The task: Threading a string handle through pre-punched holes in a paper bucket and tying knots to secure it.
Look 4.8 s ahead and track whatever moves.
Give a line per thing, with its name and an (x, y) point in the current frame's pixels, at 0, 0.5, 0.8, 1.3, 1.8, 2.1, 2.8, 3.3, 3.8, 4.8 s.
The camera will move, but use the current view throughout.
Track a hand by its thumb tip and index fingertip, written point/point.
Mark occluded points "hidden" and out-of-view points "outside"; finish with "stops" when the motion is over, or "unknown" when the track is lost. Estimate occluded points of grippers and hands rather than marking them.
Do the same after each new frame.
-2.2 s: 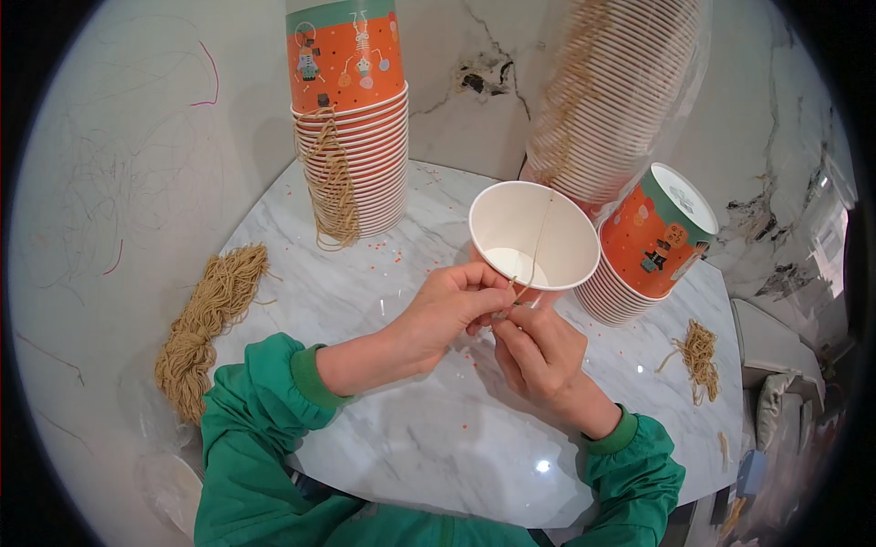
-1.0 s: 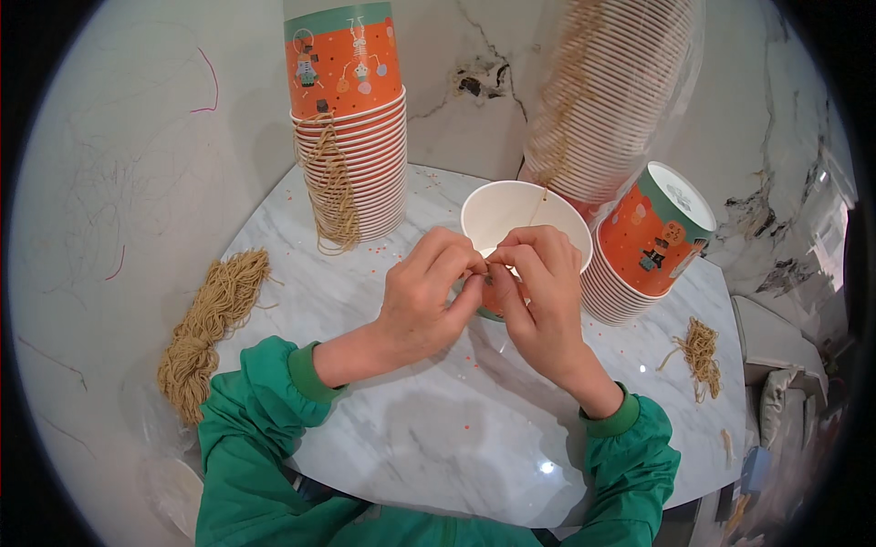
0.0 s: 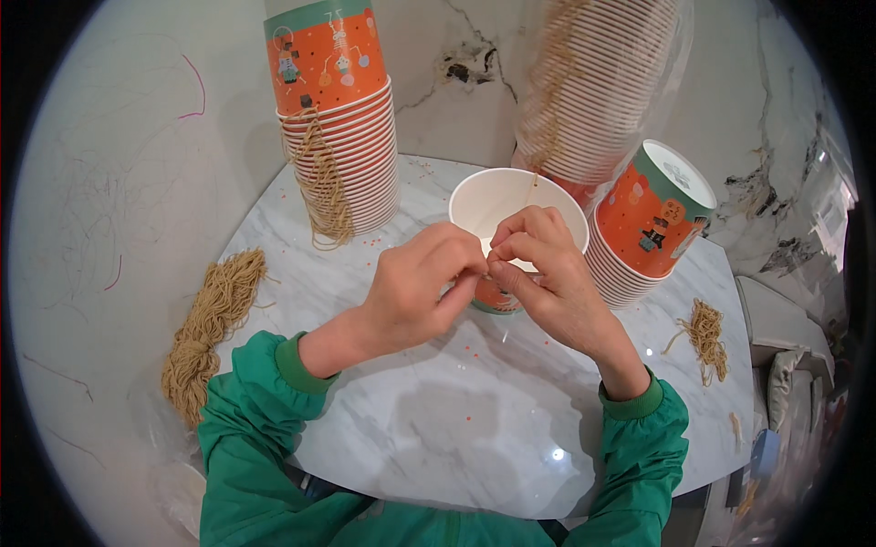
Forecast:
twine string handle: (532, 193) (524, 218) (532, 231) (519, 243) (520, 246) (525, 252) (532, 258) (524, 261) stops
left hand: (466, 273)/(476, 264) (476, 271)/(473, 256) (481, 279)/(483, 265) (487, 283)/(487, 272) (494, 283)/(491, 271) (502, 297)/(500, 285) (493, 312)/(512, 294) (489, 309)/(499, 298) stops
right hand: (498, 274)/(503, 270) (501, 280)/(503, 268) (510, 298)/(514, 285) (504, 300)/(507, 284) (513, 308)/(512, 290) (531, 305)/(532, 294) (531, 320)/(525, 308) (539, 319)/(535, 301) (524, 316)/(523, 307) (520, 317)/(521, 301)

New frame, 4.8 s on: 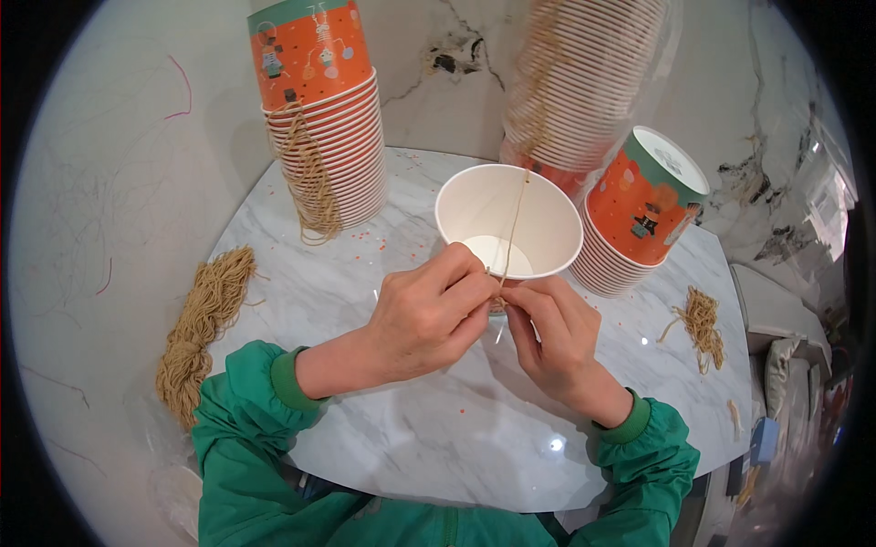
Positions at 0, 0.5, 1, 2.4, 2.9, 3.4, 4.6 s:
twine string handle: (509, 248) (507, 246) (509, 246) (509, 246) (525, 243) (527, 249) (534, 251)
left hand: (475, 300)/(488, 292) (471, 293)/(483, 287) (478, 300)/(485, 291) (472, 295)/(480, 294) (477, 291)/(496, 273) (472, 292)/(484, 285) (472, 304)/(471, 300)

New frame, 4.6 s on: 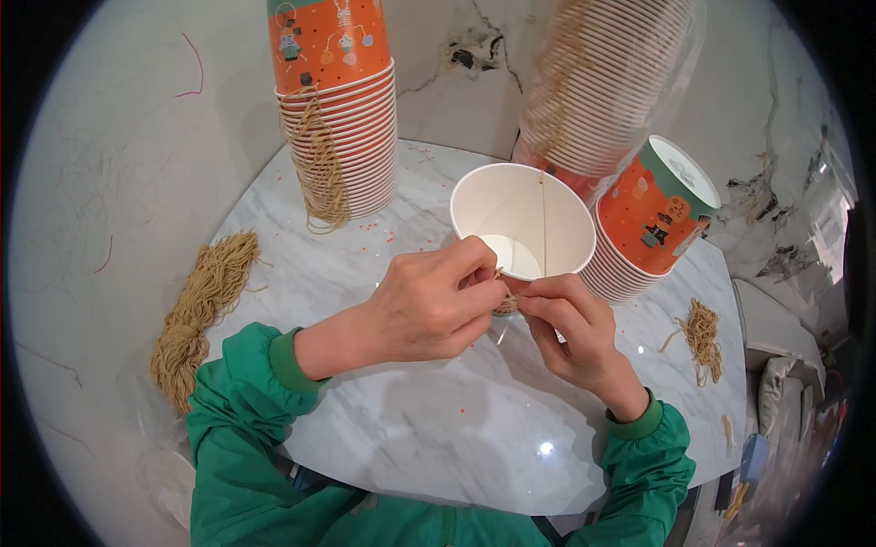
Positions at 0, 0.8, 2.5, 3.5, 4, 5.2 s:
twine string handle: (545, 253) (544, 254) (543, 246) (561, 262) (559, 258) (541, 274)
left hand: (480, 302)/(479, 299) (479, 296)/(473, 293) (498, 301)/(500, 293) (477, 297)/(491, 290) (468, 277)/(476, 262) (473, 280)/(471, 270)
right hand: (531, 313)/(528, 304) (532, 320)/(532, 309) (525, 304)/(527, 272) (555, 301)/(561, 281) (526, 320)/(525, 306) (502, 340)/(496, 324)

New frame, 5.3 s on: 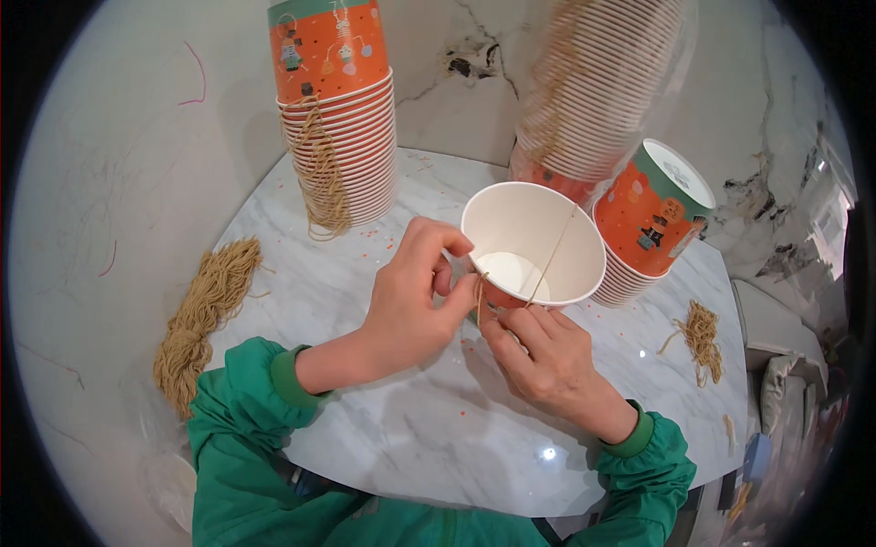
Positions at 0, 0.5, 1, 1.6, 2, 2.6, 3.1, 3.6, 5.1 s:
orange paper bucket: (530, 252) (513, 241) (508, 238) (504, 220) (506, 210) (513, 194) (515, 193) (507, 187) (524, 226)
twine string handle: (542, 278) (548, 269) (565, 257) (538, 261) (541, 243) (531, 228) (461, 227) (451, 225) (471, 205)
left hand: (467, 282)/(469, 253) (470, 282)/(481, 265) (458, 266)/(459, 254) (430, 241)/(438, 232) (427, 241)/(431, 230) (431, 244)/(443, 232) (446, 243)/(449, 229) (446, 228)/(450, 225) (467, 262)/(479, 262)
right hand: (503, 343)/(496, 326) (519, 327)/(515, 308) (566, 265)/(577, 256) (587, 246)/(584, 246) (578, 246)/(570, 254) (570, 253)/(574, 257) (557, 267)/(563, 263) (574, 262)/(586, 246) (490, 292)/(489, 268)

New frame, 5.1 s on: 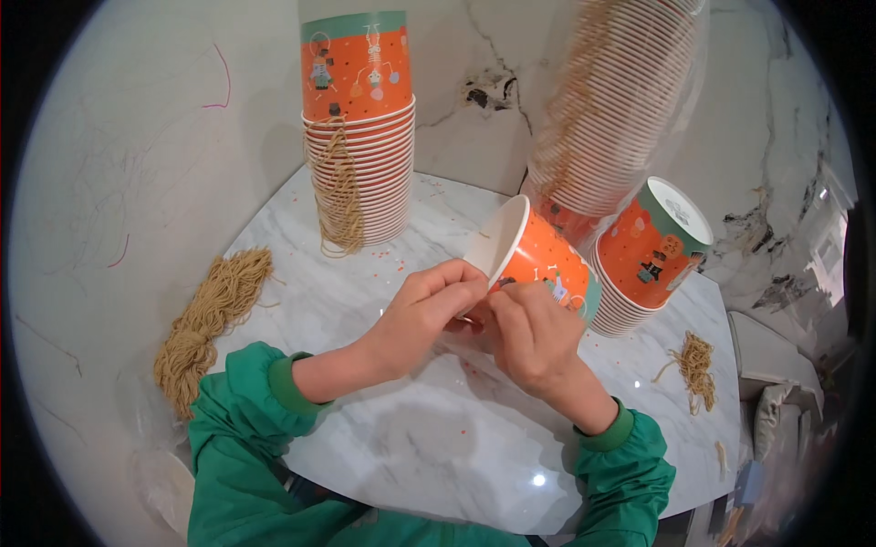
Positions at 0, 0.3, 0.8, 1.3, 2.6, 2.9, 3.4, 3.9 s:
orange paper bucket: (531, 257) (534, 275) (513, 224) (514, 211) (475, 250) (468, 256) stops
twine string handle: (483, 235) (489, 211) (498, 174) (505, 140) (509, 269) (510, 281) stops
left hand: (477, 289)/(488, 289) (484, 290)/(487, 304) (463, 271)/(470, 267) (457, 277)/(460, 265) (474, 311)/(487, 283) (476, 316)/(487, 295) (470, 309)/(482, 285) (472, 309)/(482, 288)
right hand: (496, 318)/(497, 295) (480, 333)/(475, 313) (580, 242)/(600, 216) (590, 231)/(584, 232) (530, 284)/(528, 246) (525, 286)/(527, 271) (531, 287)/(533, 267) (520, 293)/(524, 280)

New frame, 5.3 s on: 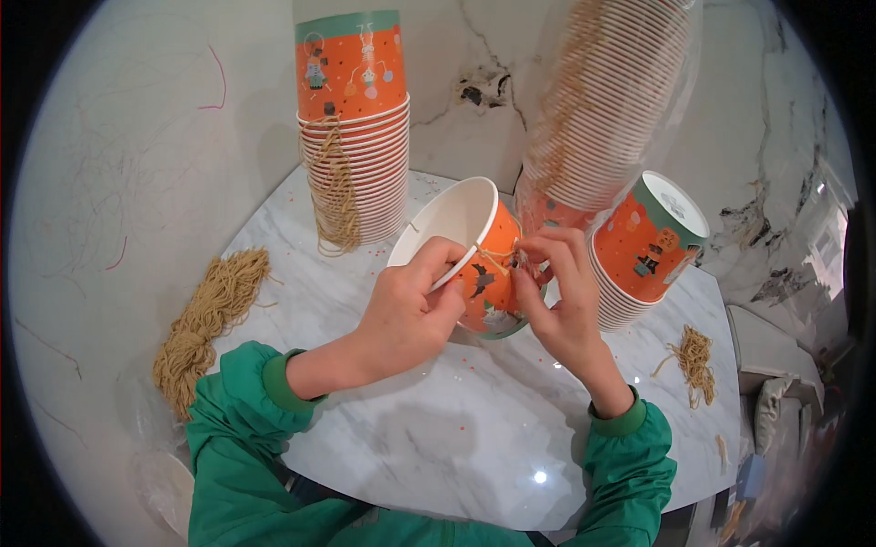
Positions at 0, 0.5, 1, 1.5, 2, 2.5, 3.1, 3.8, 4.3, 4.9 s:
orange paper bucket: (468, 256) (463, 224) (481, 248) (486, 248) (494, 235) (478, 251) (436, 259) (441, 239) (439, 248) (432, 246)
twine string handle: (506, 256) (516, 267) (506, 324) (491, 321) (482, 311) (475, 326) (494, 302) (493, 279) (514, 261) (513, 239)
left hand: (458, 285)/(467, 263) (455, 286)/(469, 265) (454, 319)/(489, 312) (451, 304)/(465, 306) (430, 283)/(459, 280) (426, 238)/(433, 197) (404, 218)/(416, 201) (400, 219)/(412, 204) (393, 217)/(408, 201) (381, 215)/(392, 192)
right hand: (522, 273)/(527, 251) (537, 252)/(539, 241) (548, 253)/(539, 256) (563, 227)/(543, 247) (543, 261)/(542, 251) (539, 262)/(544, 250) (519, 265)/(516, 262) (522, 260)/(528, 242) (514, 258)/(515, 257) (520, 235)/(516, 239)

